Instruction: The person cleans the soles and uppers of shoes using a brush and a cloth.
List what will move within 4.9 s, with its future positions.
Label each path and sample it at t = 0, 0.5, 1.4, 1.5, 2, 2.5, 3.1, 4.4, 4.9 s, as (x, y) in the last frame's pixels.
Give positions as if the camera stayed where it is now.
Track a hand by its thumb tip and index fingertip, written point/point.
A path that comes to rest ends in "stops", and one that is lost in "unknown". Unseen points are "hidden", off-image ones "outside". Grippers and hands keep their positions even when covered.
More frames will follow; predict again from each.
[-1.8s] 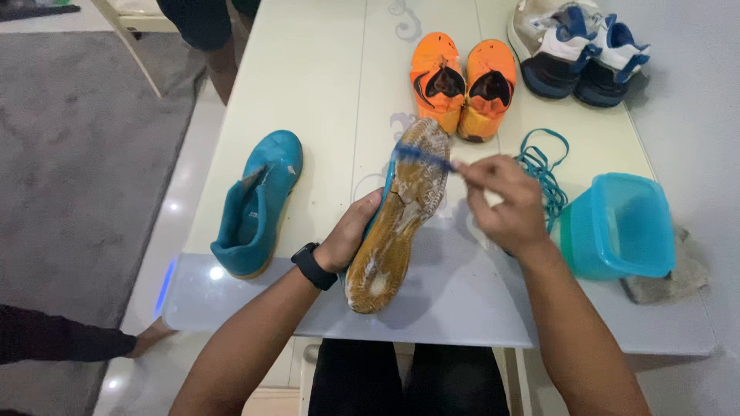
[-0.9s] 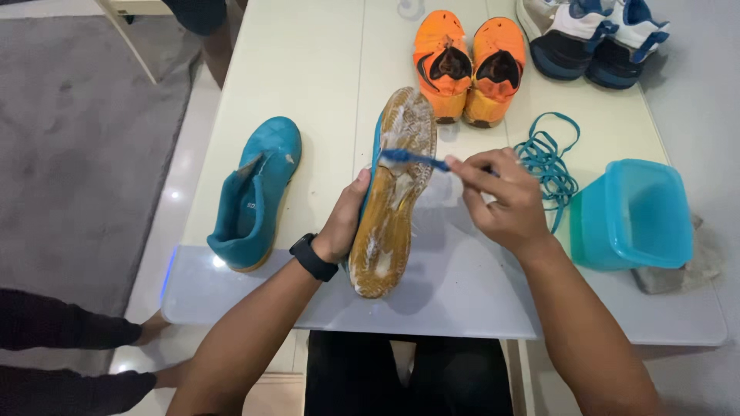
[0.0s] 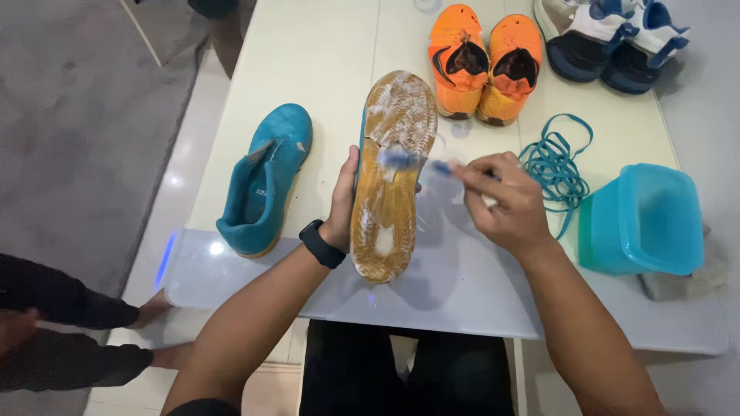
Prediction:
teal shoe with soapy tan sole: (391, 177) (387, 169) (398, 172) (395, 169) (395, 169) (396, 167) (389, 160) (394, 163) (406, 171)
blue toothbrush: (439, 168) (439, 175) (435, 178) (437, 170) (440, 184) (448, 172) (443, 194) (443, 185) (437, 181)
left hand: (355, 151)/(408, 155) (350, 148)/(402, 151) (371, 159)/(392, 150) (372, 153)/(388, 140) (380, 156)/(392, 153) (379, 157)/(382, 151) (383, 154)/(374, 145) (370, 152)/(391, 145) (373, 158)/(422, 160)
right hand: (469, 180)/(453, 176) (469, 183)/(449, 179) (461, 188)/(444, 181) (464, 186)/(448, 179) (464, 188)/(447, 184) (476, 180)/(459, 177) (474, 197)/(457, 196) (467, 193)/(450, 186) (463, 187)/(447, 183)

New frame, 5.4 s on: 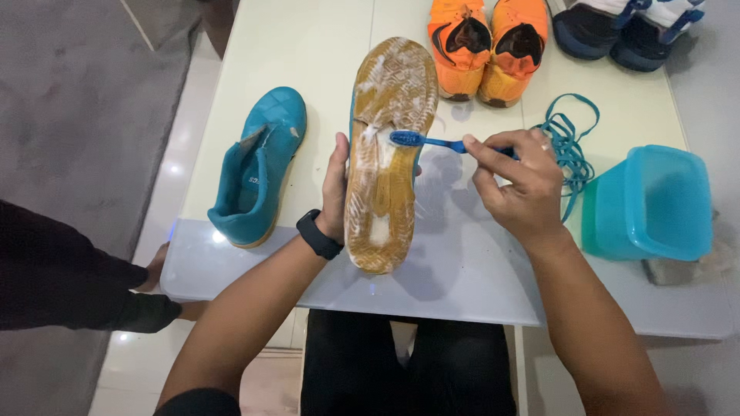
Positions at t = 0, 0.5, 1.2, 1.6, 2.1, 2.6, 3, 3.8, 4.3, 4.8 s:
teal shoe with soapy tan sole: (387, 155) (375, 159) (379, 158) (374, 156) (377, 156) (373, 159) (367, 154) (359, 149) stops
blue toothbrush: (451, 144) (445, 157) (450, 158) (445, 171) (442, 186) (434, 198) (436, 197) (429, 208) (431, 194) (432, 189)
left hand: (340, 143)/(405, 146) (326, 140)/(405, 155) (328, 132)/(399, 137) (330, 132)/(397, 136) (335, 129)/(397, 133) (329, 124)/(395, 132) (321, 127)/(387, 132) (318, 134)/(374, 125) (313, 130)/(368, 118) (323, 132)/(374, 120)
right hand: (483, 159)/(465, 149) (474, 170)/(457, 161) (485, 171)/(461, 160) (475, 178)/(451, 174) (473, 186)/(453, 186) (465, 195)/(445, 193) (462, 199)/(444, 195) (461, 205)/(443, 207) (463, 195)/(442, 195) (462, 191)/(442, 190)

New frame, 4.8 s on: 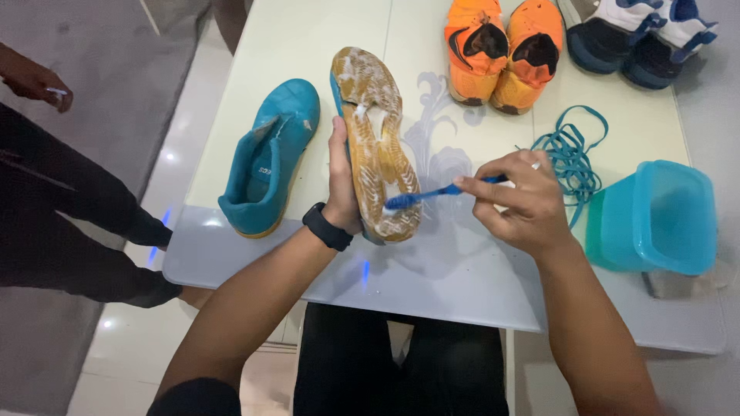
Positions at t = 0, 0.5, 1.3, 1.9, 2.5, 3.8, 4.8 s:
teal shoe with soapy tan sole: (375, 143) (372, 141) (371, 150) (381, 154) (400, 151) (402, 155) (411, 152)
blue toothbrush: (447, 190) (432, 213) (442, 208) (447, 212) (458, 173) (452, 160) (453, 155)
left hand: (340, 125)/(390, 117) (341, 124)/(388, 117) (334, 124)/(384, 120) (341, 125)/(396, 128) (362, 131)/(415, 132) (363, 123)/(418, 127) (384, 142)/(423, 137)
right hand: (476, 193)/(458, 191) (462, 214)/(446, 213) (472, 204)/(455, 207) (470, 207)/(458, 212) (490, 179)/(470, 176) (481, 180)/(465, 170) (479, 178)/(461, 163)

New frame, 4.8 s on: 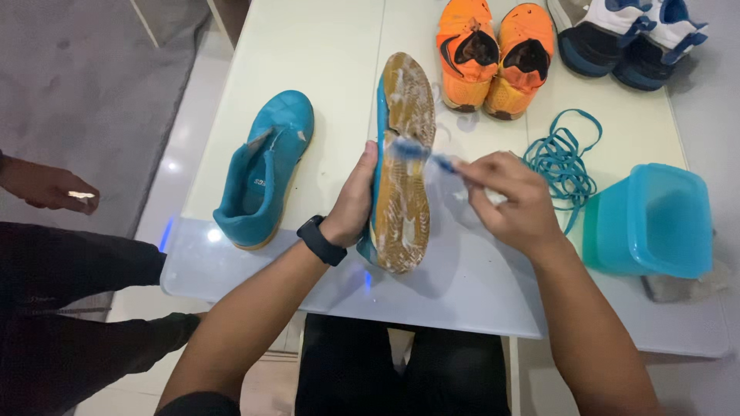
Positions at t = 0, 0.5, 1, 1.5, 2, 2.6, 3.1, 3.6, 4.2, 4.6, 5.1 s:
teal shoe with soapy tan sole: (402, 162) (406, 161) (400, 159) (395, 151) (386, 151) (375, 153) (383, 161) (376, 162) (387, 171) (394, 164) (403, 171)
blue toothbrush: (445, 163) (459, 163) (446, 196) (442, 207) (440, 215) (440, 219) (442, 216) (428, 221) (460, 155) (448, 179) (452, 163)
left hand: (375, 152)/(415, 145) (386, 151)/(398, 144) (389, 151)/(390, 143) (386, 152)/(381, 140) (366, 140)/(374, 141) (343, 133)/(382, 128) (347, 132)/(390, 135) (353, 166)/(417, 175) (360, 166)/(424, 178) (360, 149)/(410, 149) (373, 159)/(415, 152)
right hand: (472, 185)/(452, 172) (492, 173)/(469, 164) (478, 194)/(453, 197) (482, 211)/(451, 207) (477, 220)/(450, 213) (481, 211)/(447, 214) (474, 208)/(448, 215) (447, 218)/(430, 219) (490, 169)/(471, 156) (480, 185)/(460, 179) (485, 180)/(462, 169)

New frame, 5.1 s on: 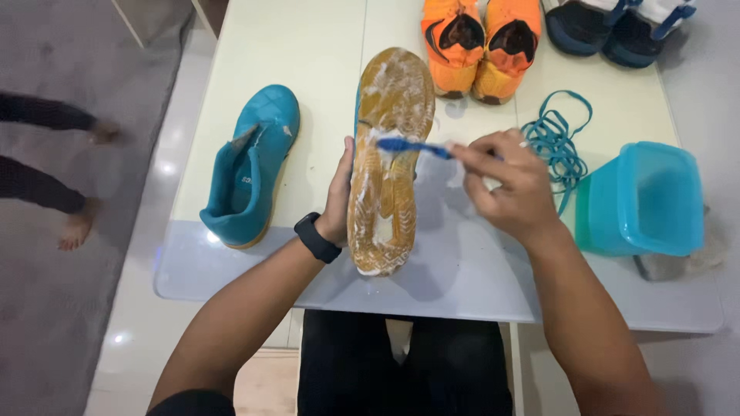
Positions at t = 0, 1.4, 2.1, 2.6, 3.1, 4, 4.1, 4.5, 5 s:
teal shoe with soapy tan sole: (390, 161) (407, 180) (404, 181) (394, 172) (388, 166) (375, 165) (378, 168) (386, 178) (401, 184)
blue toothbrush: (438, 150) (480, 107) (458, 132) (456, 129) (463, 125) (474, 122) (474, 126) (497, 105) (495, 102)
left hand: (357, 149)/(402, 141) (375, 155)/(428, 167) (384, 169)/(416, 168) (368, 151)/(415, 156) (345, 137)/(408, 143) (322, 130)/(398, 160) (327, 134)/(398, 162) (340, 132)/(413, 152) (371, 158)/(424, 169)
right hand: (472, 166)/(448, 155) (507, 137)/(495, 119) (486, 153)/(472, 136) (486, 154)/(469, 138) (493, 150)/(478, 134) (506, 146)/(488, 130) (501, 149)/(486, 131) (521, 132)/(508, 116) (520, 131)/(507, 112)

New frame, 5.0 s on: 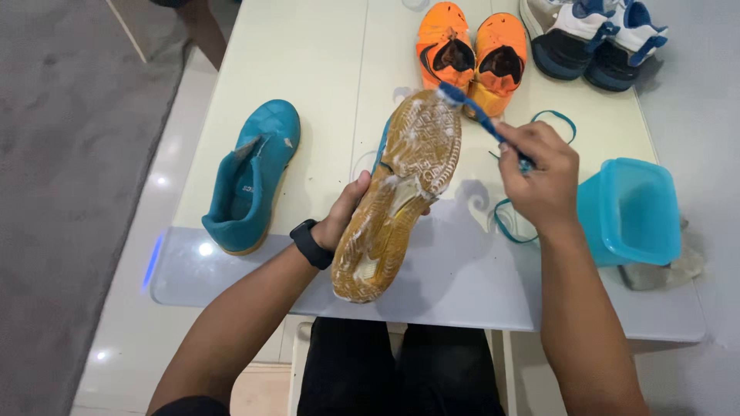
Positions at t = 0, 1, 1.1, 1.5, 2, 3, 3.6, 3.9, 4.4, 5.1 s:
teal shoe with soapy tan sole: (397, 195) (386, 176) (384, 174) (372, 166) (377, 164) (366, 161) (370, 160) (370, 160) (371, 163) (368, 167)
blue toothbrush: (484, 120) (426, 170) (433, 158) (418, 197) (422, 198) (417, 196) (431, 170) (429, 174) (419, 197) (443, 154)
left hand: (369, 170)/(419, 182) (366, 150)/(390, 144) (363, 149)/(384, 143) (353, 139)/(369, 132) (357, 146)/(368, 136) (331, 140)/(380, 141) (330, 144)/(385, 143) (329, 143)/(386, 141) (334, 145)/(388, 145) (323, 145)/(394, 149)
right hand: (508, 146)/(495, 129) (462, 184)/(438, 177) (467, 175)/(445, 166) (447, 203)/(426, 200) (458, 200)/(431, 196) (444, 200)/(425, 196) (459, 179)/(440, 174) (455, 182)/(437, 177) (443, 200)/(428, 197) (469, 167)/(451, 157)

